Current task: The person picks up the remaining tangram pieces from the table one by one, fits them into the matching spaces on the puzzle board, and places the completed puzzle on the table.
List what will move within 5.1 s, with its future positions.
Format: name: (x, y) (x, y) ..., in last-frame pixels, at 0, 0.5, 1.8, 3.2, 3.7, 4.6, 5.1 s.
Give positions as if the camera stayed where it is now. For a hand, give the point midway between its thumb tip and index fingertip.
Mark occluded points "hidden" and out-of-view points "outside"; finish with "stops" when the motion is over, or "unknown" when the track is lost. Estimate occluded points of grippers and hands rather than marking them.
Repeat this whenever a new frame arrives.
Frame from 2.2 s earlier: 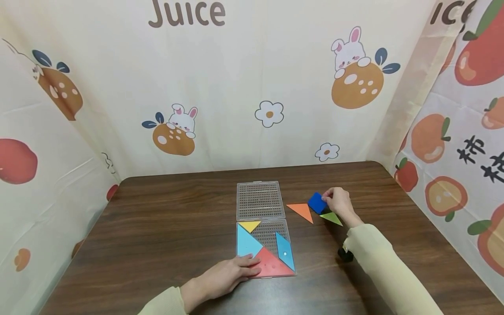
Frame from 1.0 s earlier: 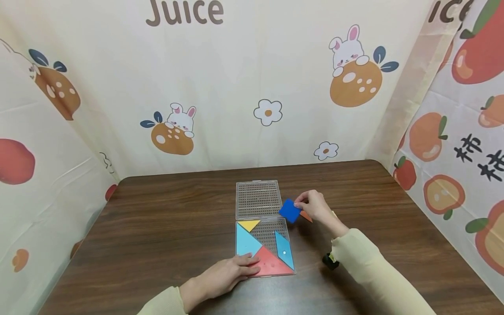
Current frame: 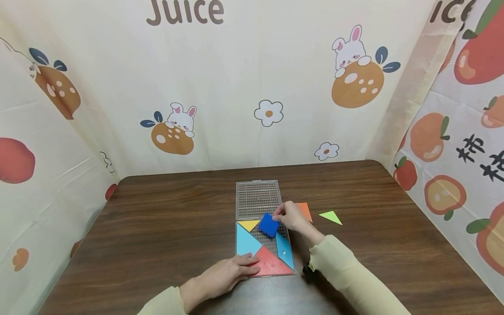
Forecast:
dark blue square tangram piece: (269, 225) (263, 229) stops
right hand: (274, 220) (268, 223) (266, 229) (302, 216) (332, 214) (337, 223) (337, 223)

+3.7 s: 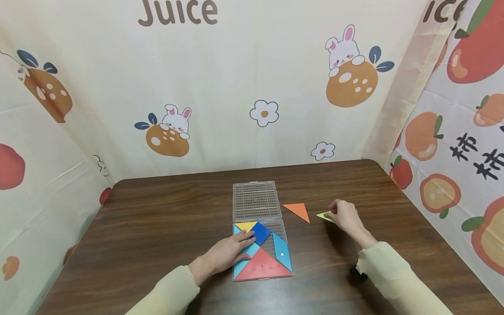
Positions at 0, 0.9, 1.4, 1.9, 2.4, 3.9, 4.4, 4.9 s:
small green triangle tangram piece: (326, 216) (326, 216) (326, 216) (325, 214) (323, 213) (300, 222) (285, 227) (276, 234)
right hand: (329, 214) (334, 222) (334, 222) (335, 220) (333, 215) (307, 217) (290, 221) (279, 227)

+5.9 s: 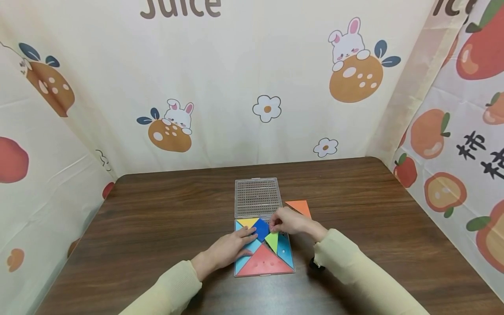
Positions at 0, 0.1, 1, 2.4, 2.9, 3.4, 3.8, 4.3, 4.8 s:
right hand: (272, 234) (271, 234) (267, 235) (269, 236) (277, 233) (288, 222) (300, 207) stops

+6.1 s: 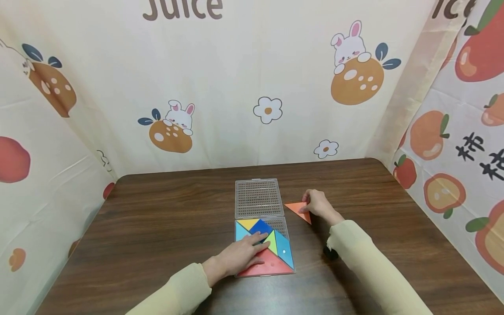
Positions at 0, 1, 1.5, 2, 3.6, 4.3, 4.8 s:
orange triangle tangram piece: (300, 210) (299, 213) (291, 215) (281, 216) (276, 223) stops
right hand: (303, 208) (302, 207) (295, 209) (285, 210) (280, 218) stops

